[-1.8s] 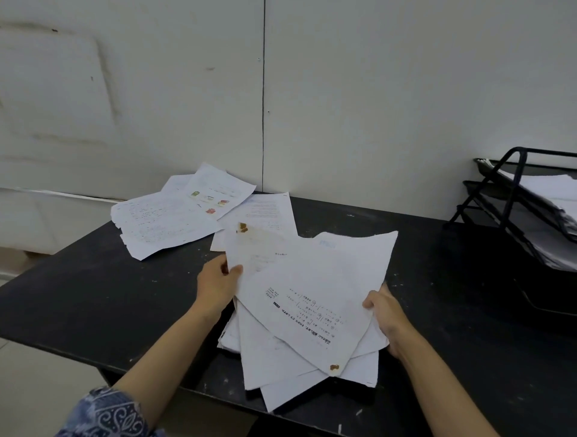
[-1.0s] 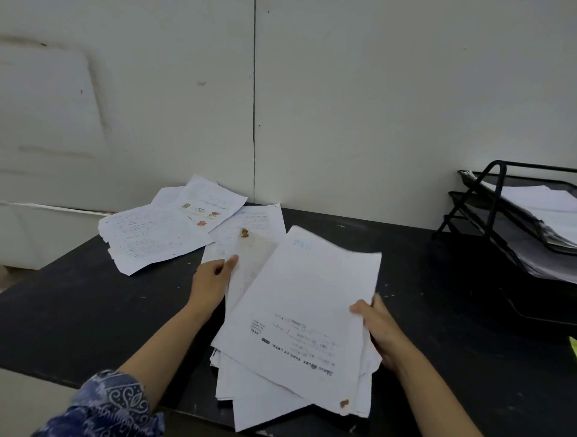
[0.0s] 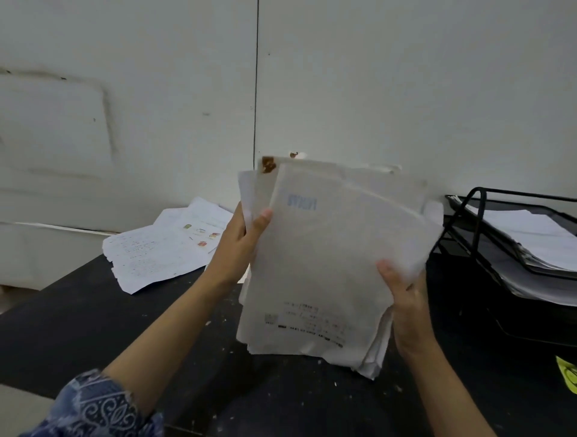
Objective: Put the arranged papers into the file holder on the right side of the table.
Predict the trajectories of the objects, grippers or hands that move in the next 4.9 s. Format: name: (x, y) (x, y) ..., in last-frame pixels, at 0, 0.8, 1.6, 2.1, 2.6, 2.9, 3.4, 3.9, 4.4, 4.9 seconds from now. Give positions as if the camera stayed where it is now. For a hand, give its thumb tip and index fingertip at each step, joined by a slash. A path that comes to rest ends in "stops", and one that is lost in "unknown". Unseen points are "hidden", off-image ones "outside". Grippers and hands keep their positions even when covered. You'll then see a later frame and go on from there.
thick stack of white papers: (329, 263) (329, 267) (316, 282) (308, 280) (245, 309) (204, 325) (209, 298) (218, 285) (218, 285) (229, 280)
printed sheet with blue stamp: (252, 248) (252, 248) (252, 248) (252, 248) (252, 248) (252, 248) (252, 248) (251, 234) (271, 249) (266, 251)
left hand: (270, 204)/(271, 191) (294, 219)/(271, 201) (236, 155)/(260, 165) (277, 217)/(227, 163) (206, 242)/(183, 192) (205, 233)/(203, 211) (198, 229)/(208, 237) (200, 228)/(210, 233) (204, 220)/(211, 223) (234, 219)/(238, 222)
right hand: (380, 261)/(393, 233) (371, 276)/(392, 250) (363, 274)/(365, 257) (350, 280)/(357, 262) (288, 279)/(290, 261) (231, 288)/(228, 270) (249, 241)/(251, 248) (277, 270)/(277, 258) (310, 280)/(306, 274) (280, 283)/(276, 277)

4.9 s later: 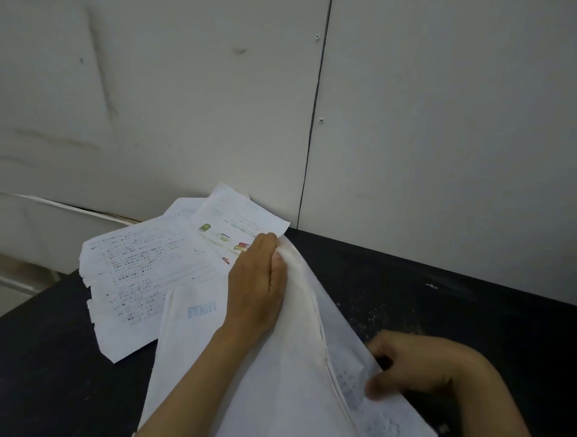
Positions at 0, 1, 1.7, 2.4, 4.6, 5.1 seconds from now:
thick stack of white papers: (261, 374) (317, 348) (303, 356) (310, 370) hidden (305, 332)
printed sheet with blue stamp: (356, 374) hidden hidden hidden (276, 317) hidden
handwritten sheet with torn edge: (146, 275) (146, 275) (150, 279) (194, 295) (233, 329) (223, 328)
left hand: (276, 249)/(281, 247) (279, 269)/(271, 258) (214, 249)/(207, 240) (183, 264)/(145, 247) (254, 307)/(238, 304) (275, 224)/(271, 237)
right hand: (357, 385)/(348, 368) (358, 307)/(368, 270) (290, 277)/(278, 276) (289, 272)/(275, 274) unknown

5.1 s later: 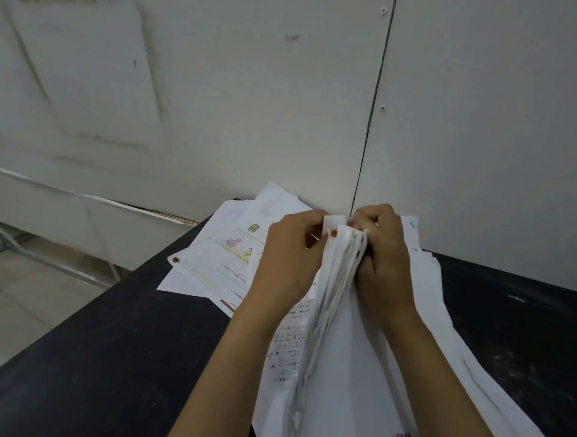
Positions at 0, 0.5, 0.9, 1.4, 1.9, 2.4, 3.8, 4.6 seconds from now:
thick stack of white papers: (379, 351) (376, 354) (380, 356) (371, 352) (370, 359) (365, 361) stops
handwritten sheet with torn edge: (290, 342) (290, 342) (291, 323) (289, 325) (299, 322) (284, 354) (278, 355) (275, 359)
sheet with colorful pictures: (252, 243) (252, 243) (252, 243) (252, 243) (252, 243) (252, 243) (252, 243) (265, 257)
left hand: (341, 228)/(337, 242) (344, 246)/(348, 266) (290, 278)/(257, 246) (284, 259)/(302, 248) (329, 240)/(325, 242) (351, 248)/(347, 244) (327, 259)/(320, 278) (213, 279)/(178, 247)
right hand: (355, 228)/(346, 230) (358, 235)/(362, 256) (366, 237)/(356, 247) (361, 243)/(353, 257) (366, 228)/(362, 215) (353, 242)/(355, 259) (347, 255)/(344, 269) (336, 257)/(341, 273)

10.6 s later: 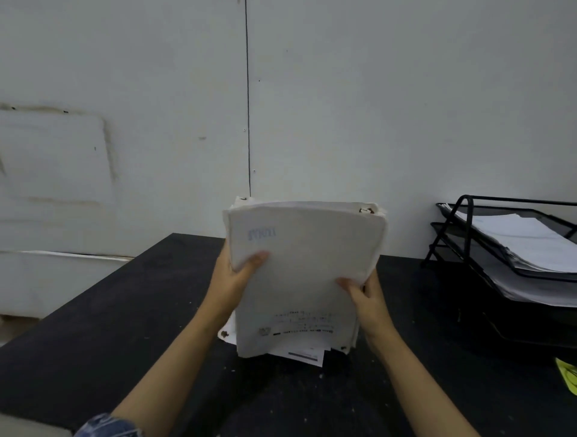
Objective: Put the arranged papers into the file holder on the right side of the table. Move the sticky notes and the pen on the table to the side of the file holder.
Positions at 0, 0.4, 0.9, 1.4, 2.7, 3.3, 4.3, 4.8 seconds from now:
thick stack of white papers: (302, 278) (314, 206) (318, 272) (318, 271) (440, 349) (565, 397) outside outside
left hand: (267, 249)/(258, 233) (285, 209)/(274, 179) (274, 236)/(261, 226) (280, 217)/(273, 196) (401, 349)/(395, 322) (515, 405)/(485, 364) outside outside
right hand: (337, 273)/(352, 248) (341, 222)/(353, 209) (359, 257)/(371, 244) (358, 255)/(367, 243) (502, 388)/(501, 366) outside outside outside

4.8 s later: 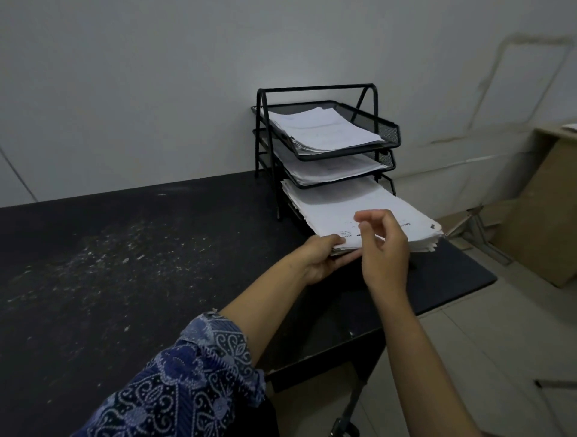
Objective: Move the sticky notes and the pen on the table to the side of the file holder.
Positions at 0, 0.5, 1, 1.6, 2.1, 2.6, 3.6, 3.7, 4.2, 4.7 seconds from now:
thick stack of white papers: (356, 209) (346, 201) (346, 201) (330, 192) (325, 205) stops
yellow sticky notes with star drawing: (358, 234) (358, 234) (358, 234) (358, 234) (358, 234) (325, 254) (235, 189) (236, 187) (237, 182) (235, 182)
black pen: (370, 248) (370, 248) (370, 248) (370, 248) (370, 248) (334, 243) (239, 172) stops
left hand: (347, 242)/(354, 235) (327, 218)/(324, 222) (345, 252)/(364, 229) (357, 229)/(347, 197) (319, 235)/(320, 211) (281, 245)/(283, 220) (221, 185)/(222, 175) (231, 190)/(234, 183) (235, 186)/(237, 177) (232, 186)/(235, 180)
right hand: (366, 223)/(359, 216) (372, 224)/(364, 219) (383, 234)/(377, 229) (382, 234)/(377, 229) (359, 238)/(379, 218) (334, 246)/(338, 243) (245, 185)/(246, 178) (246, 180)/(245, 174) stops

